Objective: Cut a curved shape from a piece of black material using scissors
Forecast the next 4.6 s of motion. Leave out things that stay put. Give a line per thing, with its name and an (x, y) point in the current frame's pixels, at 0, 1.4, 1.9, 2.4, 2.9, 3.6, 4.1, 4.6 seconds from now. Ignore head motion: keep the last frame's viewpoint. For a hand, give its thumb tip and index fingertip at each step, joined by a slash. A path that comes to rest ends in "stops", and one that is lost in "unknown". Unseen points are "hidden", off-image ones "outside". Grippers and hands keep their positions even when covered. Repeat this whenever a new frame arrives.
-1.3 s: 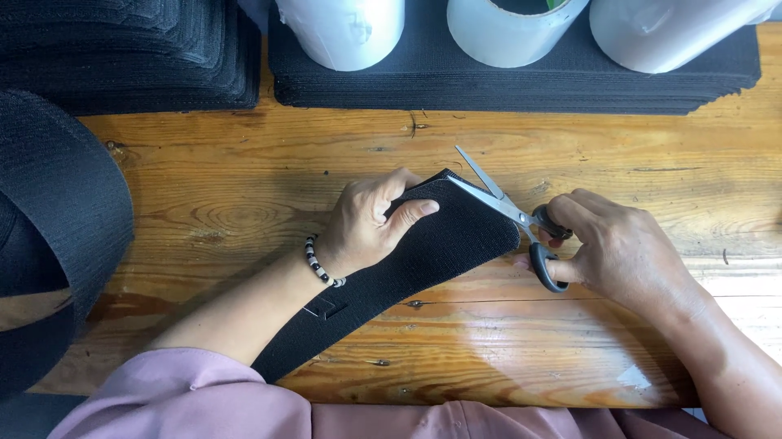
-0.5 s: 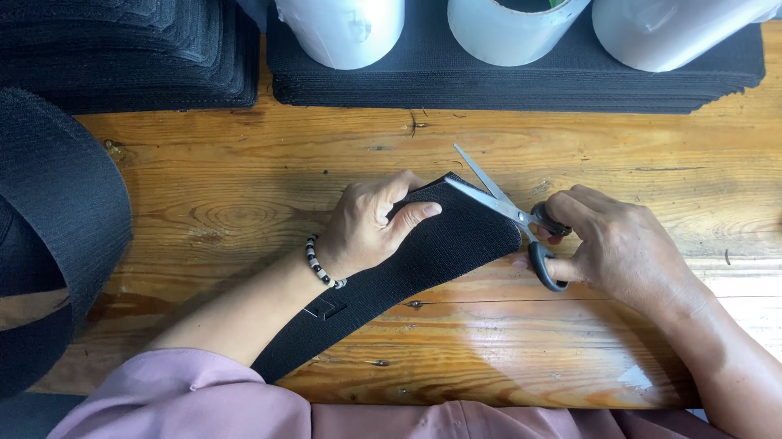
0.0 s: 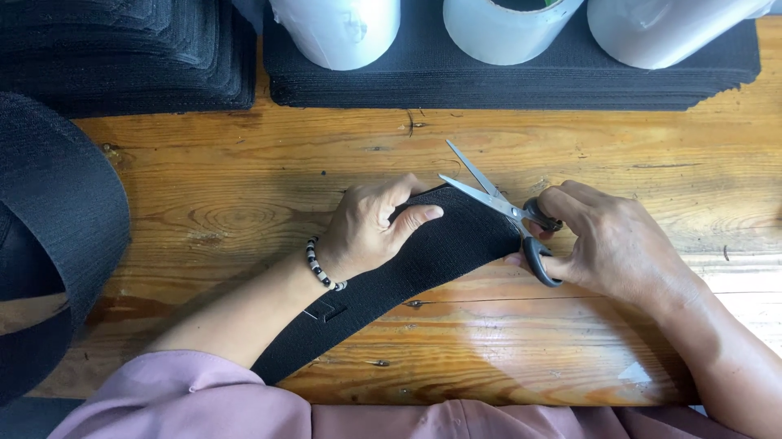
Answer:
black material strip: (397, 271) (388, 273) (386, 275) (384, 269) (388, 266) (380, 263) stops
black-handled scissors: (513, 212) (556, 176) (541, 204) (576, 203) (559, 186) (537, 174) (568, 161) (544, 161)
left hand: (435, 211)/(420, 204) (424, 192)/(415, 193) (427, 190)/(417, 188) (422, 182)/(415, 177) (426, 182)/(412, 184) (431, 174)/(415, 176) (425, 173)/(404, 182) (426, 178)/(401, 181)
right hand: (527, 240)/(552, 234) (514, 210)/(517, 201) (501, 232)/(504, 189) (518, 232)/(521, 218) (511, 224)/(512, 213) (497, 206)/(501, 210) (518, 194)/(521, 200) (539, 204)/(557, 194)

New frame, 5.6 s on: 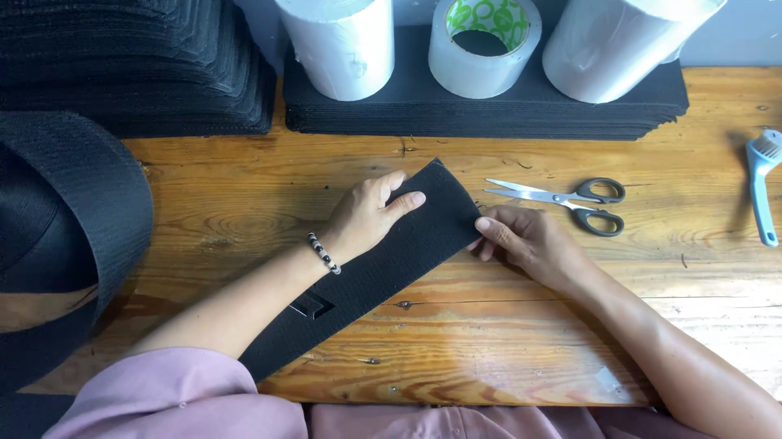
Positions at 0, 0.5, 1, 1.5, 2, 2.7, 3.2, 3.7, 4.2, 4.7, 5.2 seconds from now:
right hand: (476, 221)/(472, 242) (468, 224)/(468, 244) (467, 224)/(470, 241) (470, 223)/(470, 242) (492, 207)/(476, 235) (477, 218)/(476, 239) (479, 217)/(475, 238) (480, 214)/(475, 238) (477, 212)/(472, 235) (492, 212)/(474, 219) (474, 219)/(475, 240)

